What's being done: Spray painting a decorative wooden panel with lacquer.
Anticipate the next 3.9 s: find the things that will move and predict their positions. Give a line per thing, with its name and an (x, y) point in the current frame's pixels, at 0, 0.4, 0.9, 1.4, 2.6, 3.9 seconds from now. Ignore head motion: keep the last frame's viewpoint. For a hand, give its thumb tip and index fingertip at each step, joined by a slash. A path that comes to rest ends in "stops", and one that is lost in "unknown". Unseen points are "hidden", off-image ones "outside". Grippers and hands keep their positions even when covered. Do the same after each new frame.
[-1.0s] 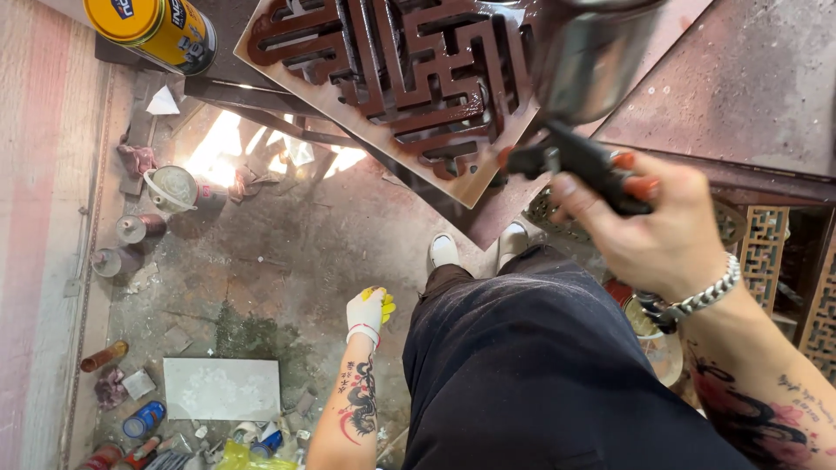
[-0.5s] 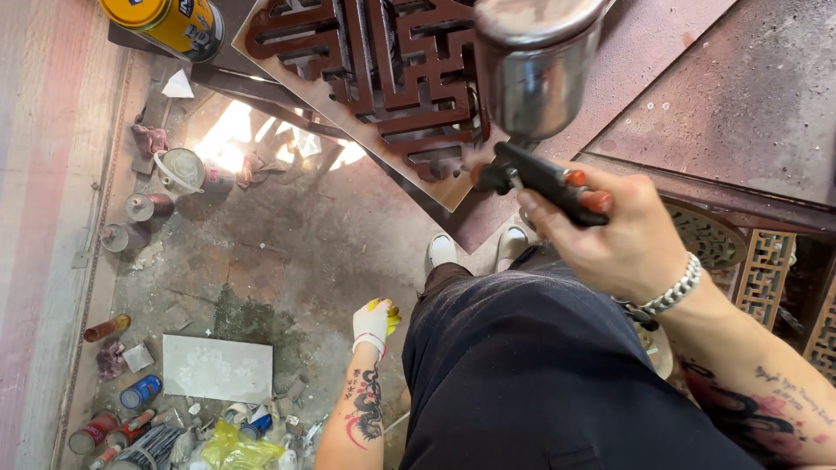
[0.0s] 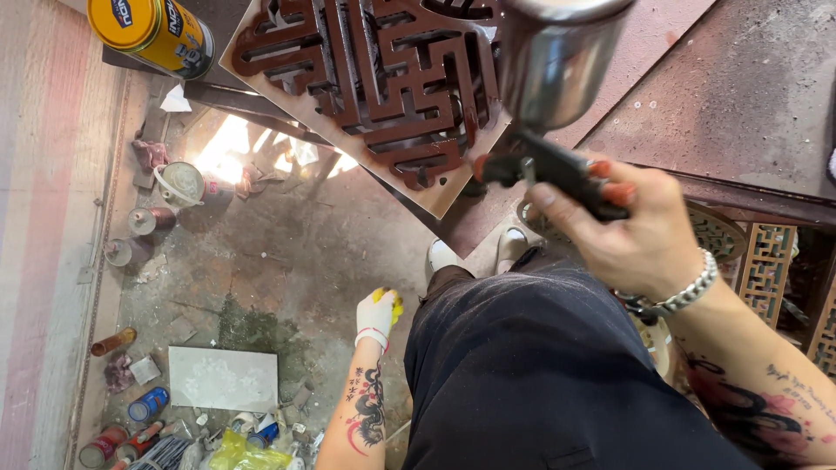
spray gun with metal cup: (555, 137) (736, 102) (755, 98) (766, 107) (818, 99) (752, 32)
carved wooden lattice panel: (385, 81) (402, 72) (406, 49) (420, 17) outside outside
paint-stained support board: (627, 65) (549, 108) (569, 86) (583, 66) (560, 48) (490, 91)
left hand: (390, 295)/(393, 287) (449, 262)/(441, 248) (443, 258)/(436, 249) (384, 244)/(385, 234) (368, 188)/(373, 181) (331, 139)/(333, 152)
right hand: (540, 200)/(540, 188) (700, 131)/(700, 119) (723, 131)/(748, 115) (717, 146)/(719, 130) (781, 151)/(784, 155) (689, 85)/(693, 78)

